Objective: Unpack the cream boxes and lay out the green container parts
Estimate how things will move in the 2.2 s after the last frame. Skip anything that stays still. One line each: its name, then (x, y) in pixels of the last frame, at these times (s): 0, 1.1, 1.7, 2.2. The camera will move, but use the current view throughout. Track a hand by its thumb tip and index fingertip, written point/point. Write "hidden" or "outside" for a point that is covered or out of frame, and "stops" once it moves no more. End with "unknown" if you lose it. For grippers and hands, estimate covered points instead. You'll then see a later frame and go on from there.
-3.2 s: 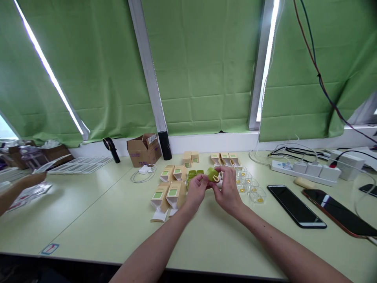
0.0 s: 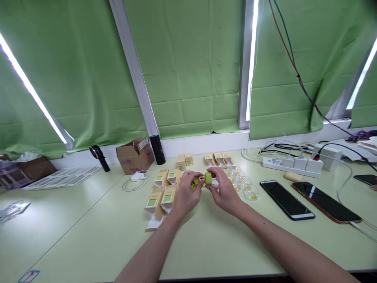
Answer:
left hand: (202, 180)/(204, 178) (200, 184)/(203, 183) (199, 186)/(201, 188) (205, 189)/(206, 176)

